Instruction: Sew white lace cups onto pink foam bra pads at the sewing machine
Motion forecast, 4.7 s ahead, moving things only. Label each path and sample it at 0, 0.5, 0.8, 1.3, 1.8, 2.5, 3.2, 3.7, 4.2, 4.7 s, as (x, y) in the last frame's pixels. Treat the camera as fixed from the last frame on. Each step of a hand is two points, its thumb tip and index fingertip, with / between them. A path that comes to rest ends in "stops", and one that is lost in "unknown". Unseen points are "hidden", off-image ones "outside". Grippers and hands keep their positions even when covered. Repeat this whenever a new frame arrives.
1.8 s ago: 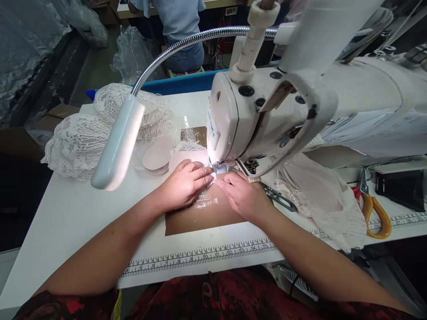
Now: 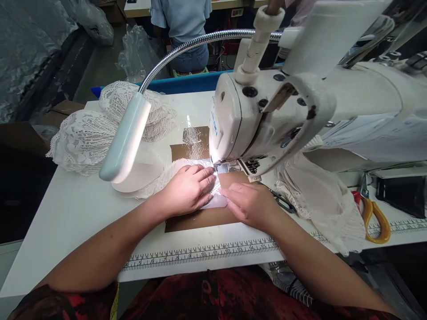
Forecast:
white lace cup with pink foam pad: (199, 180) (196, 175) (191, 169) (187, 166) (186, 162) (210, 232) (200, 230) (200, 237) (201, 246) (210, 241)
small dark thread snips: (283, 202) (283, 202) (283, 202) (283, 202) (283, 202) (270, 193) (240, 210) (220, 209) (217, 211) (222, 207)
left hand: (212, 194)/(216, 179) (208, 189)/(216, 180) (202, 183)/(212, 173) (199, 179)/(211, 170) (203, 177)/(206, 165) (209, 227)/(218, 204) (205, 203)/(203, 201) (208, 207)/(208, 210) (212, 216)/(194, 219) (191, 220)/(203, 207)
right hand: (230, 197)/(221, 193) (229, 194)/(218, 185) (227, 190)/(217, 179) (227, 188)/(216, 179) (226, 186)/(215, 176) (271, 193)/(263, 185) (232, 200)/(218, 188) (213, 205)/(208, 199) (211, 208)/(208, 205) (216, 208)/(217, 209)

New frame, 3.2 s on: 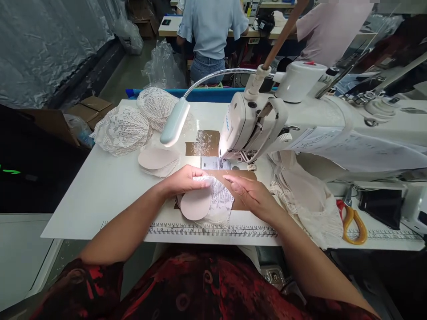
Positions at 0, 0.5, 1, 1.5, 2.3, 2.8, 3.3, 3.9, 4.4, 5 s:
white lace cup with pink foam pad: (207, 202) (205, 205) (206, 210) (212, 211) (216, 224) (215, 223) (216, 222) (230, 221) (226, 220) (226, 220)
white lace cup with pink foam pad: (159, 158) (159, 158) (159, 158) (159, 158) (159, 158) (159, 158) (159, 158) (179, 186) (184, 199) (186, 206)
small dark thread snips: (239, 187) (224, 185) (222, 186) (226, 187) (224, 190) (224, 192) (226, 185) (228, 203) (209, 180) (213, 175)
left hand: (212, 184)/(210, 186) (214, 187)/(213, 193) (216, 194)/(201, 197) (199, 196)/(209, 191) (213, 191)/(211, 195) (215, 194)/(216, 196) (216, 195)/(212, 201) (186, 168)/(184, 167) (194, 181)/(198, 170) (205, 188)/(205, 189)
right hand: (233, 185)/(223, 177) (218, 187)/(214, 185) (216, 190)/(213, 189) (219, 192)/(220, 194) (217, 193)/(214, 190) (217, 196)/(213, 191) (221, 185)/(218, 184) (232, 202)/(228, 206) (203, 184)/(209, 190) (215, 176)/(207, 176)

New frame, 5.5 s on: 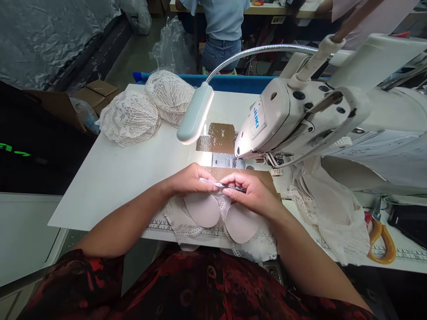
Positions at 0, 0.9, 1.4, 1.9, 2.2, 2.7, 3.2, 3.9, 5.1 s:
white lace cup with pink foam pad: (198, 209) (198, 212) (199, 214) (198, 210) (202, 208) (201, 206) (203, 209) (203, 215) (228, 183)
small dark thread snips: (233, 188) (225, 186) (224, 188) (223, 184) (229, 182) (226, 184) (225, 182) (223, 187) (239, 182)
left hand: (220, 190)/(218, 192) (220, 193)/(208, 197) (216, 196)/(212, 196) (208, 186)/(206, 186) (214, 187)/(209, 187) (216, 184)/(217, 184) (215, 189)/(216, 189) (218, 194)/(203, 197) (228, 183)/(233, 171)
right hand: (224, 190)/(219, 186) (217, 189)/(214, 188) (216, 188)/(215, 183) (213, 189)/(215, 189) (219, 184)/(216, 180) (220, 187)/(217, 181) (221, 185)/(220, 184) (218, 189)/(218, 188) (243, 185)/(234, 177)

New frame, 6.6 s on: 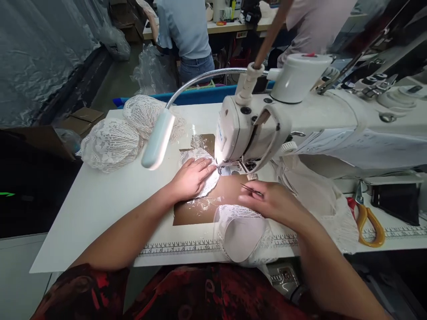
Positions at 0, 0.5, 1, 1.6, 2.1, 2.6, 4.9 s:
white lace cup with pink foam pad: (244, 236) (213, 231) (140, 118) (148, 116) stops
white lace cup with pink foam pad: (199, 172) (174, 199) (84, 140) (109, 140) (106, 143) stops
small dark thread snips: (252, 191) (217, 208) (145, 122) (220, 197) (345, 208) (358, 280) hidden
white lace cup with pink foam pad: hidden hidden hidden hidden (315, 195) (291, 248) (125, 196)
left hand: (204, 179)/(215, 167) (166, 195)/(170, 191) (89, 130)/(82, 120) (110, 150)/(98, 129) (216, 214)/(218, 197) (319, 245)/(306, 235) (167, 244)/(168, 209)
right hand: (241, 199)/(241, 194) (210, 210)/(209, 214) (139, 133)/(128, 124) (229, 200)/(213, 191) (334, 206)/(327, 202) (324, 265)/(319, 263) unknown

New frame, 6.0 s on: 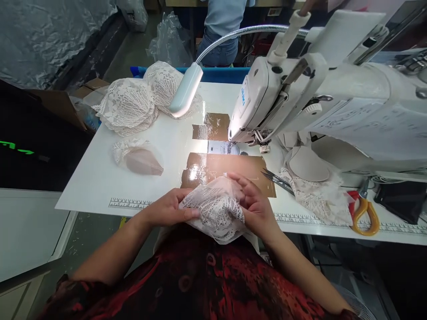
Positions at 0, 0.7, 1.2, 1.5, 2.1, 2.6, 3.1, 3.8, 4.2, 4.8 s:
white lace cup with pink foam pad: (216, 209) (211, 191) (211, 206) (200, 210) (202, 212) (210, 211) (174, 162) (212, 166) (212, 155) (212, 151)
left hand: (202, 213)/(204, 213) (208, 201)/(215, 185) (183, 201)/(185, 173) (203, 215)/(201, 209) (205, 201)/(204, 202) (215, 201)/(211, 201) (176, 146)/(170, 150) (230, 166)/(228, 168) (229, 160)/(233, 160) (227, 155)/(231, 155)
right hand: (224, 203)/(223, 179) (222, 188)/(225, 197) (215, 202)/(218, 201) (210, 198)/(212, 205) (209, 196)/(212, 202) (216, 195)/(222, 202) (248, 175)/(244, 177) (238, 171)/(230, 174) (241, 164)/(229, 161) (240, 165)/(228, 160)

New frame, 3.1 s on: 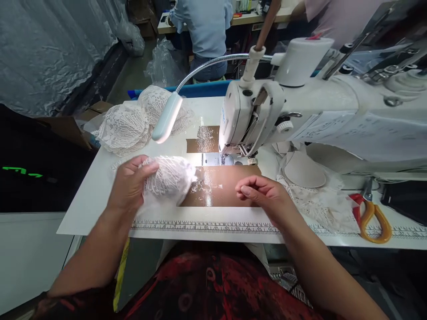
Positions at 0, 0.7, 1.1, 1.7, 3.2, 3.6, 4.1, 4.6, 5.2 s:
white lace cup with pink foam pad: (137, 176) (137, 176) (137, 176) (137, 176) (175, 204) (195, 223) (218, 214) (325, 216) (219, 216)
white lace cup with pink foam pad: (165, 180) (206, 179) (206, 168) (206, 164) (179, 175) (179, 175) (179, 175) (134, 191) (131, 193)
left hand: (166, 166)/(161, 170) (223, 178)/(223, 180) (222, 172)/(227, 171) (220, 167)/(225, 166) (159, 219)/(162, 205) (184, 223)/(184, 224) (207, 207)/(205, 208) (170, 209)/(165, 179) (199, 259)/(215, 207)
right hand: (239, 188)/(237, 190) (233, 183)/(226, 185) (235, 175)/(224, 172) (235, 176)/(223, 171) (176, 233)/(167, 213) (199, 222)/(193, 215) (222, 209)/(221, 212) (254, 231)/(250, 227) (214, 223)/(216, 225)

